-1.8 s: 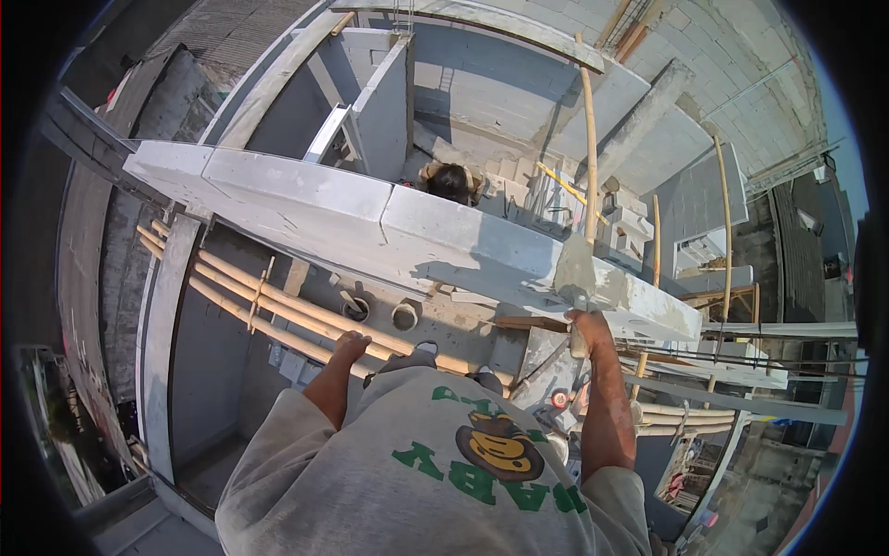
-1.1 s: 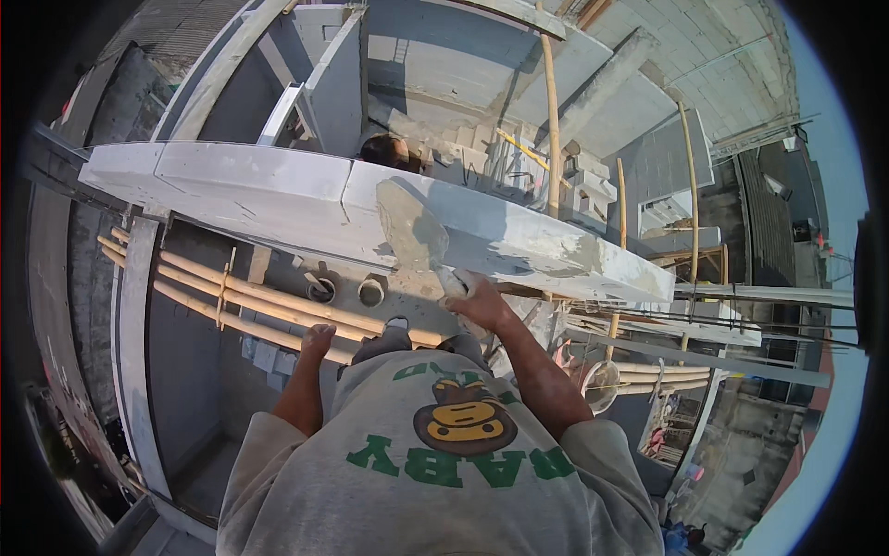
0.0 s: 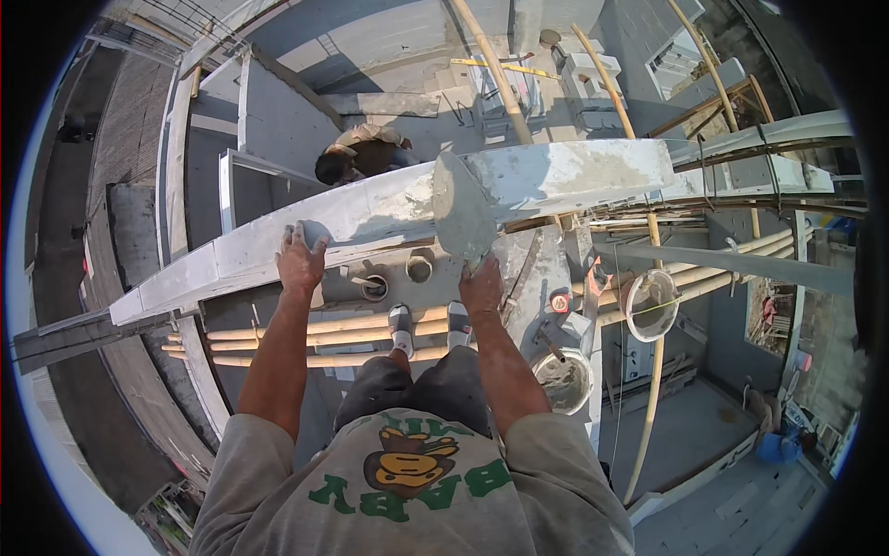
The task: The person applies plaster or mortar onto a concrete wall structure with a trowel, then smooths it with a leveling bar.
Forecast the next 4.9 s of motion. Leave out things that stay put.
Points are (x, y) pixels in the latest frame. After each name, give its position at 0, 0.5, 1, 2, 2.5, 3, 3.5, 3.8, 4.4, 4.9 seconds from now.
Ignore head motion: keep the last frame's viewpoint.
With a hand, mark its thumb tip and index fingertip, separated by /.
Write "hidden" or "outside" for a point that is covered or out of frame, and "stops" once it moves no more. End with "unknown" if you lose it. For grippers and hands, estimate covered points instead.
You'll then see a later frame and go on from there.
pointed masonry trowel: (465, 222) (488, 287) (455, 210) (497, 247) (431, 291) (475, 225) (462, 233) (463, 271) (464, 224) (457, 276)
right hand: (466, 266)/(488, 255) (486, 336)/(502, 325) (454, 254)/(454, 268) (518, 281)/(555, 287) (462, 326)/(496, 313) (499, 280)/(527, 266) (489, 301)/(502, 287) (497, 345)/(519, 324) (518, 283)/(524, 272) (428, 333)/(430, 330)

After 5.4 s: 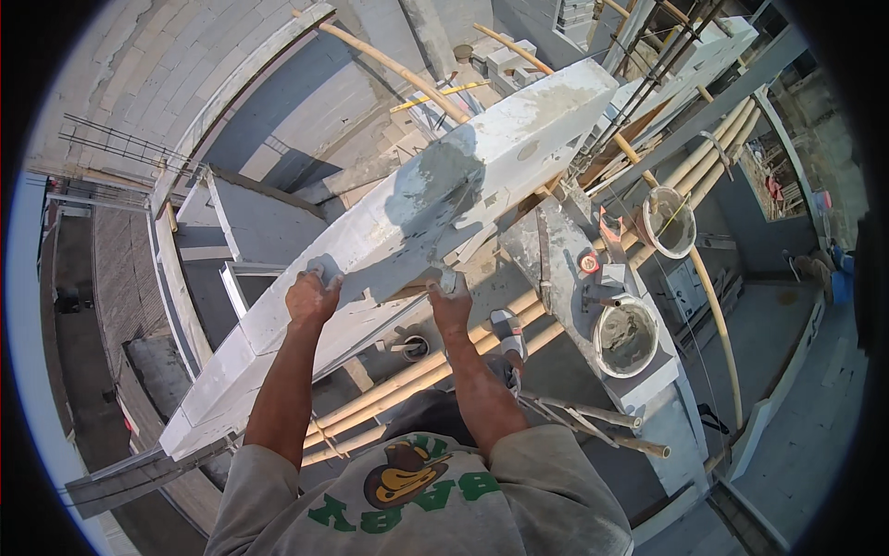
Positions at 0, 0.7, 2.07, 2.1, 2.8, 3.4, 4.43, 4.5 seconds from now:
pointed masonry trowel: (440, 239) (437, 238) (431, 246) (429, 250) (425, 289) (465, 285) (419, 250) (418, 270)
right hand: (431, 284)/(444, 277) (425, 276)/(437, 268) (437, 287)/(445, 281) (437, 289)/(446, 282) (450, 331)/(456, 320) (455, 333)/(454, 330) (420, 251)/(415, 261) (411, 272)/(409, 280)

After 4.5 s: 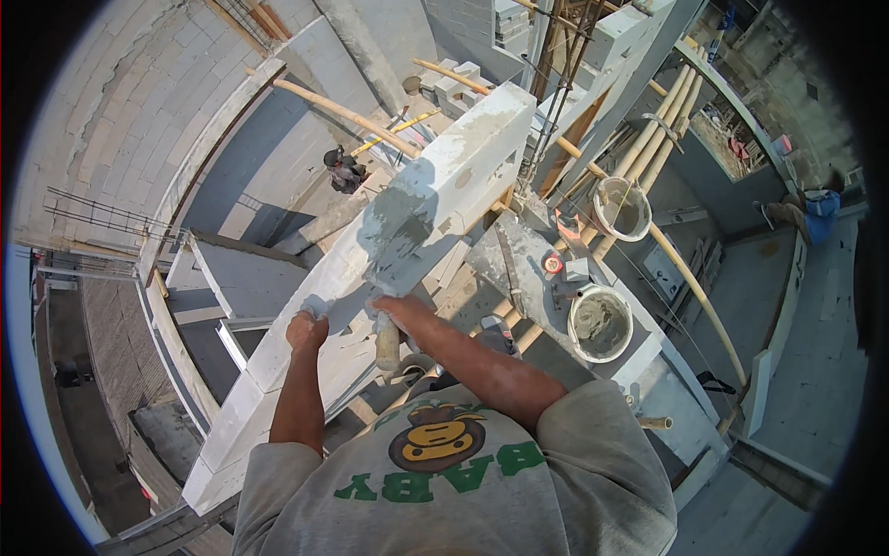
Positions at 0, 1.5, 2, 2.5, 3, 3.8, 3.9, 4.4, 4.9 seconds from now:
pointed masonry trowel: (382, 295) (470, 192) (469, 188) (467, 217) (485, 218) (489, 192) (488, 189) (484, 191) (466, 202)
left hand: (323, 319)/(309, 318) (415, 228)/(402, 213) (425, 224)/(419, 193) (415, 224)/(417, 193) (416, 222)/(412, 194) (416, 214)/(421, 195) stops
right hand: (377, 297)/(377, 304) (457, 196)/(451, 208) (454, 198)/(451, 207) (461, 229)/(458, 239) (476, 239)/(475, 252) (476, 208)/(463, 223) (474, 206)/(460, 222) (469, 213)/(460, 228) (452, 226)/(444, 245)

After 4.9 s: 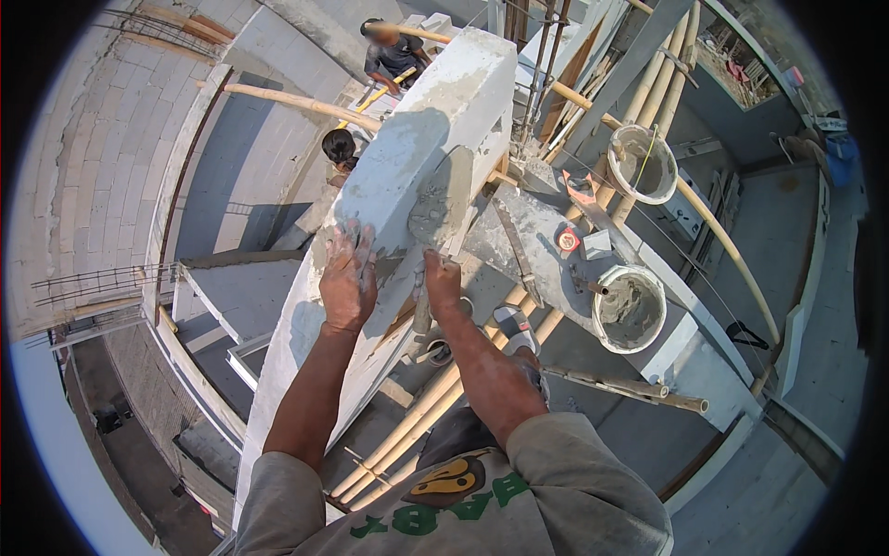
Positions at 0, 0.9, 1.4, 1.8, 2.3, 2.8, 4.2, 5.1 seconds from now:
pointed masonry trowel: (440, 211) (460, 191) (430, 220) (466, 295) (606, 352) (621, 377) (624, 287) (626, 290)
left hand: (369, 260)/(372, 229) (369, 258)/(372, 229) (367, 262)/(372, 229) (369, 262)/(370, 227) (379, 256)/(372, 222) (384, 266)/(371, 236) (433, 379)/(416, 371) (324, 407)/(304, 406)
right hand: (426, 250)/(421, 275) (446, 228)/(439, 250) (417, 262)/(418, 284) (467, 329)/(478, 336) (593, 398)/(601, 391) (615, 405)/(618, 401) (630, 319)/(635, 314) (639, 331)/(648, 323)

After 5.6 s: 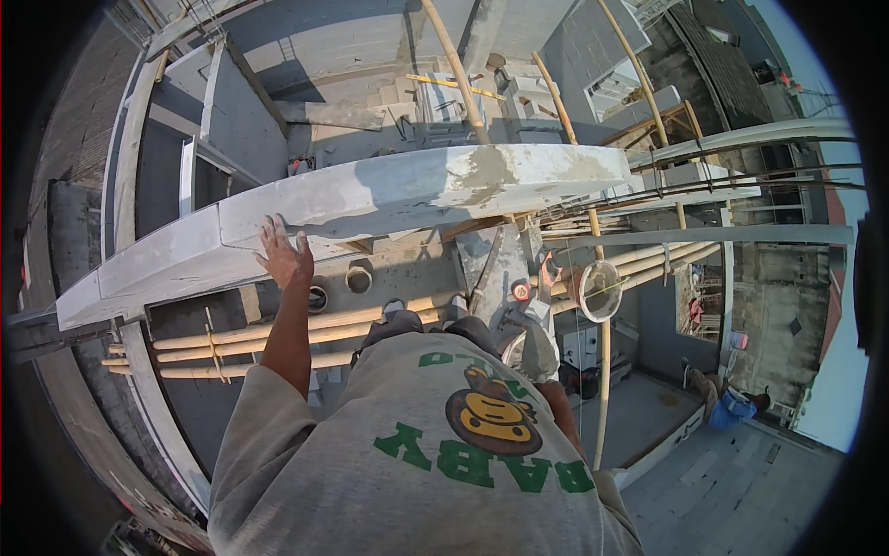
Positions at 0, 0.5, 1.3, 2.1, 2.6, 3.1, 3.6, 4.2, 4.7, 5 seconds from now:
pointed masonry trowel: (538, 357) (527, 361) (469, 306) (378, 239) (382, 239) (361, 242) (450, 303) (568, 211) (518, 216) (522, 214)
left hand: (300, 236)/(278, 215) (299, 244)/(277, 216) (291, 284)/(267, 263) (283, 210)/(260, 201) (283, 209)/(257, 205) (280, 208)/(256, 203) (275, 206)/(252, 202) (263, 212)/(242, 202) (252, 214)/(232, 205) (250, 210)/(230, 203)
right hand: (529, 388)/(534, 389) (518, 395)/(525, 396) (461, 323)/(475, 310) (371, 273)/(375, 270) (361, 273)/(375, 266) (364, 280)/(368, 267) (441, 309)/(444, 313) (554, 230)/(555, 232) (508, 243)/(513, 242) (516, 244)/(516, 240)

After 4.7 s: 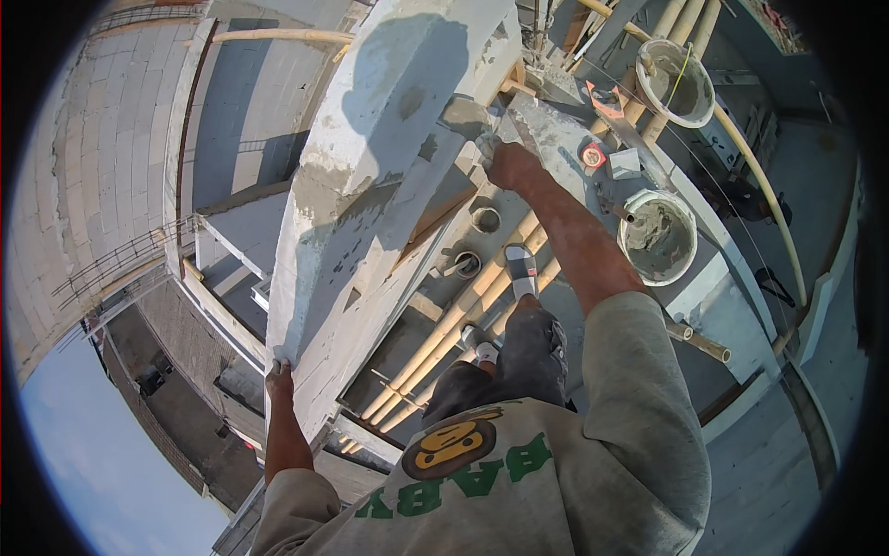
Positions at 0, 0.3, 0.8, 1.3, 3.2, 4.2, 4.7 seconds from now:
pointed masonry trowel: (469, 122) (466, 120) (451, 149) (449, 164) (455, 125) (488, 140) (477, 153)
right hand: (488, 164)/(499, 150) (494, 159)/(496, 149) (486, 189)/(483, 176) (482, 220)/(479, 200) (500, 156)/(498, 152) (523, 146)/(518, 144) (515, 159)/(513, 150)

